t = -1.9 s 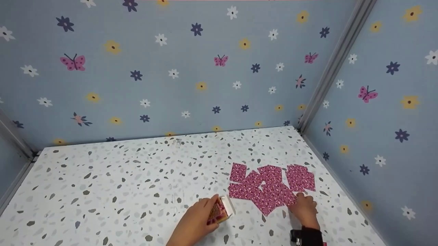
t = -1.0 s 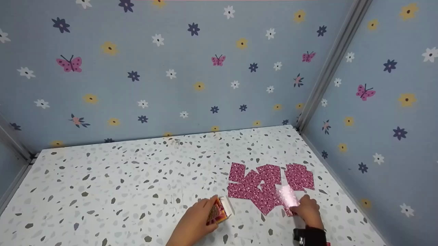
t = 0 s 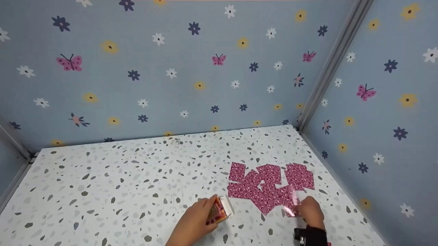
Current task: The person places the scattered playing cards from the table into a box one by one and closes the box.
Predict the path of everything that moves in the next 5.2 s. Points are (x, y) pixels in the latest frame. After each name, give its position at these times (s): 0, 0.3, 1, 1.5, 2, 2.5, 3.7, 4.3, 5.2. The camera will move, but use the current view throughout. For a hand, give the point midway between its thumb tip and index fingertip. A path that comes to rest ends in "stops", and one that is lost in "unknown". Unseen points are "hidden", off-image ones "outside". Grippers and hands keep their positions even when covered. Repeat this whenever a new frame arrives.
pink patterned playing card: (288, 197) (291, 197) (288, 194) (274, 197) (264, 195) (243, 199) (233, 206) (229, 208) (225, 210)
right hand: (294, 205) (296, 205) (294, 198) (276, 191) (265, 185) (247, 189) (233, 194) (229, 196) (224, 202)

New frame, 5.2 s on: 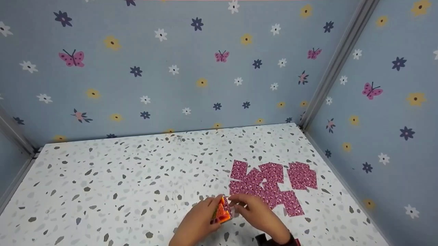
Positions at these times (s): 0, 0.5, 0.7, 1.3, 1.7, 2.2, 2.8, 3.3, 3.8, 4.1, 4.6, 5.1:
pink patterned playing card: (292, 204) (292, 204) (292, 204) (292, 204) (292, 204) (290, 204) (292, 205) (295, 200) (286, 198) (279, 195) (257, 193) (241, 199)
right hand: (225, 200) (238, 195) (259, 188) (286, 192) (289, 199) (290, 205) (296, 208) (298, 201) (288, 193) (283, 190) (260, 184) (243, 189)

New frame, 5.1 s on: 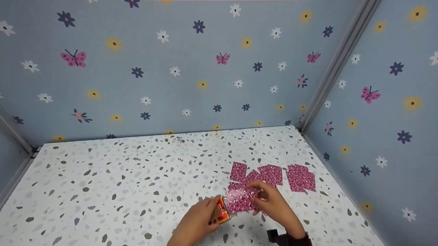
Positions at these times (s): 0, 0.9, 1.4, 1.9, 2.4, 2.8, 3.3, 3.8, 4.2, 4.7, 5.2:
pink patterned playing card: (242, 200) (233, 204) (227, 207) (226, 208) (225, 208) hidden hidden hidden hidden hidden hidden
right hand: (243, 190) (232, 192) (224, 197) (222, 198) (222, 199) (238, 188) (266, 186) (270, 198) (272, 198) (272, 199) (273, 193)

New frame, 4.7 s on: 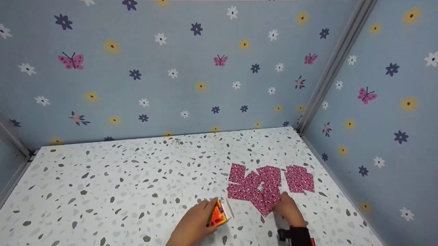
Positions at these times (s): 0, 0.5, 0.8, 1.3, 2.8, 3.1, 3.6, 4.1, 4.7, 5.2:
pink patterned playing card: (271, 196) (268, 197) (266, 199) (258, 197) (233, 207) (232, 207) (228, 209) (227, 209) (224, 211) (223, 211)
right hand: (271, 200) (271, 194) (271, 192) (261, 185) (236, 192) (234, 190) (225, 194) (225, 196) (222, 196) (219, 200)

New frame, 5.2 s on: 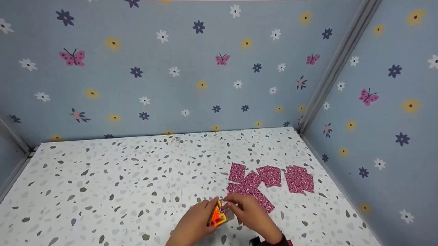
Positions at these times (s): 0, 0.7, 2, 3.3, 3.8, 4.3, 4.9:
pink patterned playing card: (264, 203) (264, 203) (262, 202) (268, 200) (267, 201) (261, 197) (248, 199)
right hand: (219, 199) (242, 189) (264, 205) (272, 199) (269, 195) (262, 188) (250, 189)

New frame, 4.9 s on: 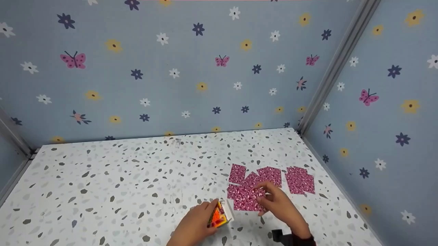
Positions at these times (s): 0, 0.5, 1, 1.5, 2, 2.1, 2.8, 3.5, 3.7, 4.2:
pink patterned playing card: (248, 200) (236, 206) (234, 210) (232, 211) (230, 209) (230, 209) (227, 211) stops
right hand: (250, 190) (238, 195) (235, 199) (233, 197) (234, 195) (234, 195) (228, 202) (224, 204) stops

